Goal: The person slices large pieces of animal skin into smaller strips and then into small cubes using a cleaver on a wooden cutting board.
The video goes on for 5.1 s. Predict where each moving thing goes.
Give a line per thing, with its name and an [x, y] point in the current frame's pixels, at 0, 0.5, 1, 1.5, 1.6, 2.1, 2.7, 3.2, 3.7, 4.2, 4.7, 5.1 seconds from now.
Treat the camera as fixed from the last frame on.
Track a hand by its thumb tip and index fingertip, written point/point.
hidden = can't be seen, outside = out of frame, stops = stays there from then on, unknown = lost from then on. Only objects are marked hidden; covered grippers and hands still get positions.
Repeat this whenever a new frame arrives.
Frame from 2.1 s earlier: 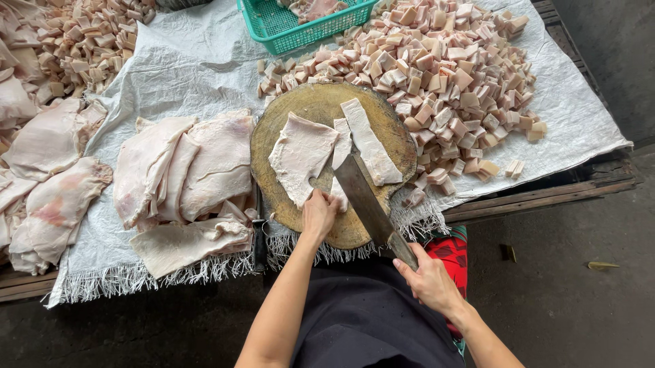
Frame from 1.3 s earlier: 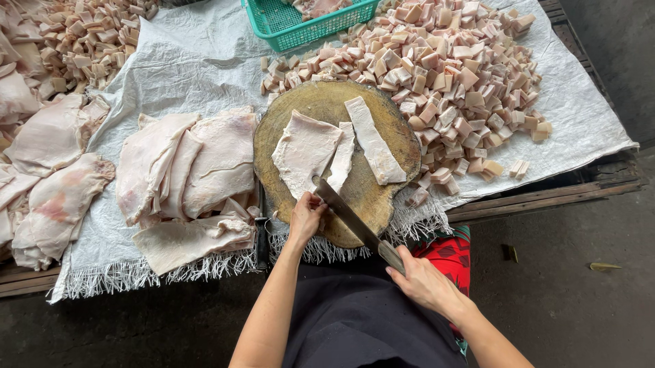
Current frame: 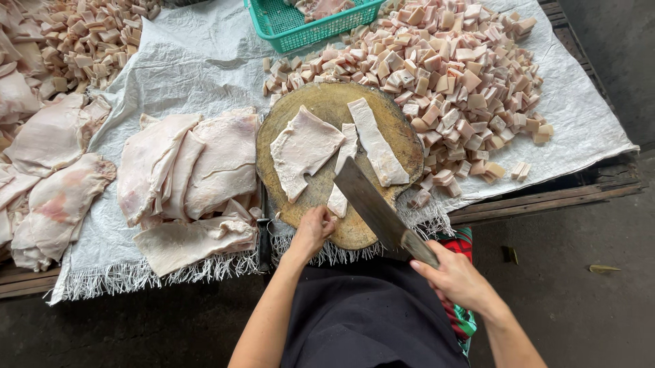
steel cleaver: [379, 213] [348, 135] [323, 45] [341, 70] [345, 93] [375, 183] [329, 163] [324, 157] [325, 63] [307, 127] [332, 172] [335, 132]
broad piece of pale skin: [304, 149] [304, 149] [304, 149] [304, 149] [296, 141] [301, 152] [308, 157] [310, 162] [308, 161] [310, 172] stops
small skin scrap: [330, 218] [313, 117] [291, 25] hidden hidden hidden hidden hidden hidden hidden hidden hidden
left hand: [333, 219]/[327, 221] [318, 123]/[317, 111] [296, 32]/[287, 20] [278, 109]/[272, 110] [283, 125]/[274, 126] [297, 166]/[276, 161] [314, 184]/[289, 175] [287, 154]/[286, 151] [291, 148]/[284, 135] [302, 158]/[310, 146] [294, 177]/[300, 163] [293, 178]/[301, 166]
right hand: [413, 263]/[417, 256] [367, 184]/[370, 182] [332, 83]/[337, 88] [354, 111]/[361, 118] [361, 137]/[368, 140] [402, 221]/[412, 211] [346, 205]/[358, 197] [353, 197]/[363, 181] [338, 163]/[348, 152] [329, 167]/[339, 165] [354, 216]/[364, 203] [352, 209]/[365, 195]

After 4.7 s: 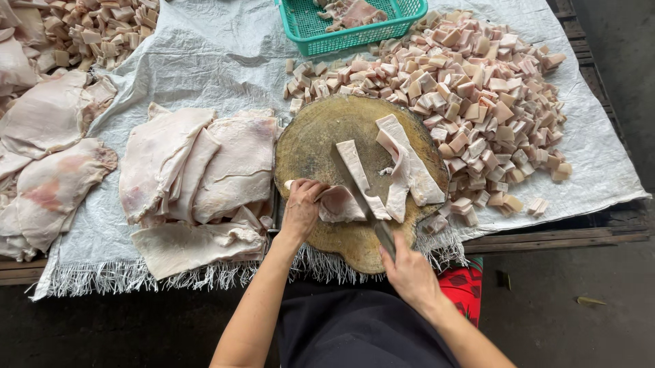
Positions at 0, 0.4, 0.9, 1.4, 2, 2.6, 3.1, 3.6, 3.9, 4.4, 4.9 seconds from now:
steel cleaver: [362, 199] [379, 163] [370, 197] [334, 185] [321, 175] [310, 137] [331, 173] [337, 208] [402, 180] [390, 196] [420, 193]
broad piece of pale skin: [343, 201] [346, 204] [334, 197] [324, 189] [322, 188] [325, 195] [323, 202] [305, 202] [299, 185] [292, 197] [292, 197]
narrow strip of pale skin: [398, 180] [398, 180] [398, 180] [398, 180] [398, 180] [398, 180] [398, 180] [398, 180] [398, 180] [387, 177] [367, 172]
notched strip of pale skin: hidden hidden hidden [365, 179] [365, 179] [365, 179] [365, 179] [365, 179] [365, 179] [370, 210] [373, 202]
short strip of pale skin: hidden hidden hidden hidden hidden hidden hidden [337, 187] [341, 198] [305, 188] [305, 188]
left hand: [319, 198]/[326, 184] [317, 199]/[326, 187] [312, 178]/[312, 158] [301, 166]/[303, 161] [300, 161]/[299, 161] [307, 183]/[308, 170] [296, 207]/[308, 193] [295, 188]/[301, 182] [335, 174]/[335, 159] [358, 189]/[352, 186] [370, 183]/[352, 183]
right hand: [383, 249]/[393, 235] [390, 248]/[403, 233] [393, 249]/[401, 238] [352, 230]/[365, 221] [340, 217]/[353, 209] [333, 178]/[343, 180] [359, 240]/[368, 228] [365, 255]/[373, 242] [418, 237]/[427, 227] [410, 249]/[422, 233] [430, 242]/[442, 231]

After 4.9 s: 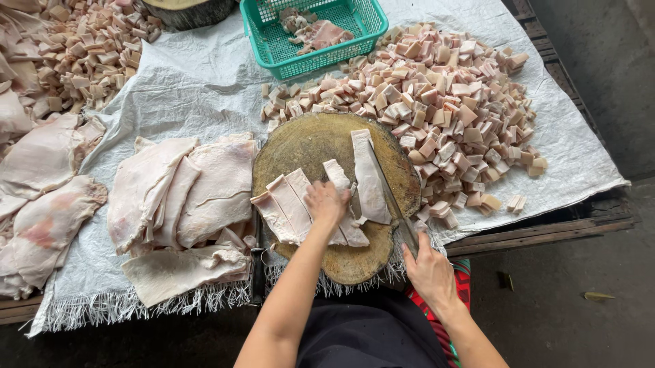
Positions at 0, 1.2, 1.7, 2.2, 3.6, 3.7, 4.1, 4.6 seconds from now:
steel cleaver: [390, 196] [396, 191] [394, 192] [397, 188] [398, 166] [391, 143] [383, 168] [386, 133]
wide strip of pale skin: [368, 177] [331, 188] [330, 179] [339, 180] [351, 188] [350, 189] [344, 190] [353, 190]
left hand: [348, 192]/[331, 194] [351, 207]/[318, 197] [361, 201]/[338, 181] [350, 185]/[335, 187] [323, 191]/[320, 189] [324, 191]/[320, 188] [320, 193]/[318, 190] [331, 193]/[329, 189]
right hand: [403, 244]/[415, 232] [405, 242]/[420, 230] [403, 244]/[419, 229] [406, 244]/[423, 227] [411, 225]/[421, 215] [405, 212]/[416, 203] [398, 216]/[411, 211] [394, 208]/[407, 203]

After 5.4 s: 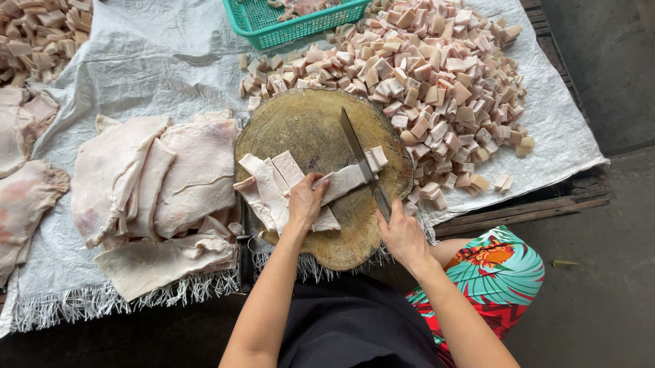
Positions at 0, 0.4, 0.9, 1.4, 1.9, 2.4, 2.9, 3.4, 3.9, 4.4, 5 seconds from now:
steel cleaver: [363, 164] [375, 133] [361, 160] [368, 141] [356, 168] [366, 137] [366, 165] [344, 179] [361, 180] [351, 146] [390, 154]
wide strip of pale skin: [343, 181] [343, 179] [336, 186] [339, 187] [331, 189] [344, 189] [343, 190] [337, 197] [333, 194] [341, 188] hidden
left hand: [326, 181]/[323, 177] [330, 178]/[327, 176] [319, 189]/[310, 183] [326, 186]/[319, 185] [319, 189]/[316, 187] [330, 187]/[328, 182] [337, 186]/[327, 184] [328, 188]/[324, 184] [316, 188]/[322, 179] [340, 195]/[331, 186] [347, 196]/[332, 175]
right hand: [378, 210]/[391, 204] [390, 203]/[399, 195] [381, 214]/[393, 211] [386, 206]/[396, 205] [378, 218]/[389, 218] [381, 218]/[391, 215] [384, 219]/[391, 218] [364, 230]/[379, 224] [381, 231]/[391, 230] [371, 225]/[383, 216] [403, 220]/[407, 219]

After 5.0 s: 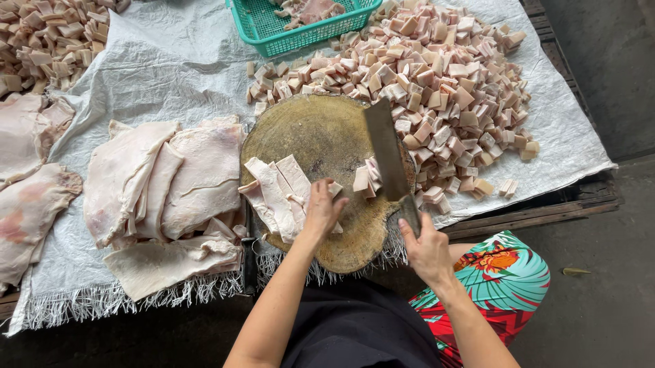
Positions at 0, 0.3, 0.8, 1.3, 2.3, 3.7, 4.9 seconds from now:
steel cleaver: [389, 158] [405, 174] [389, 84] [400, 150] [406, 173] [420, 175] [372, 162]
notched strip of pale skin: [297, 182] [297, 182] [297, 182] [302, 189] [349, 189] [307, 204] [307, 204]
handful of skin cubes: [367, 178] [379, 166] [366, 58] hidden hidden hidden hidden
left hand: [348, 200]/[333, 180] [372, 197]/[356, 162] [355, 89]/[346, 60] [295, 163]/[284, 145] [317, 200]/[314, 193] [361, 175]/[376, 167] [357, 176]/[358, 166]
right hand: [401, 224]/[406, 223] [407, 230]/[417, 229] [392, 135]/[396, 138] [416, 206]/[420, 209] [411, 226]/[420, 225] [418, 230]/[421, 233] [389, 213]/[399, 213]

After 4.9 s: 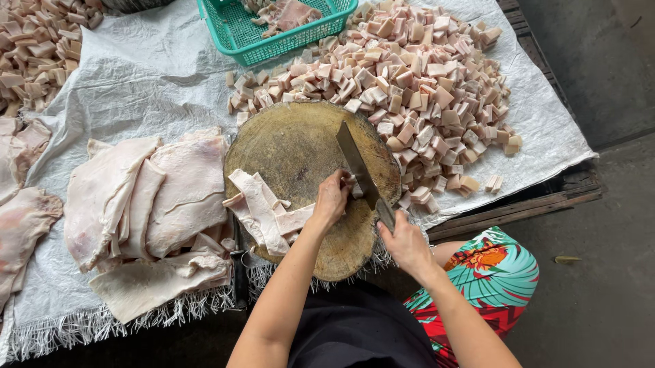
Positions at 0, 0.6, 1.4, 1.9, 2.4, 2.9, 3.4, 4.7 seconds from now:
steel cleaver: [361, 172] [406, 172] [403, 173] [398, 174] [375, 139] [368, 148] [356, 174] [340, 189]
notched strip of pale skin: [295, 218] [295, 218] [295, 218] [319, 212] [344, 192] [338, 191] stops
small chunks of skin: [351, 185] [371, 171] [377, 90] hidden hidden hidden hidden hidden
left hand: [347, 185]/[348, 176] [373, 186]/[364, 162] [380, 109]/[379, 83] [309, 222]/[295, 214] [332, 203]/[320, 198] [321, 197]/[317, 193] [320, 197]/[318, 194] [329, 192]/[327, 190]
right hand: [381, 223]/[392, 222] [412, 227]/[416, 229] [403, 224]/[407, 227] [398, 229]/[408, 226] [391, 222]/[401, 214] [386, 212]/[396, 203] [380, 224]/[390, 221] [362, 234]/[376, 230]

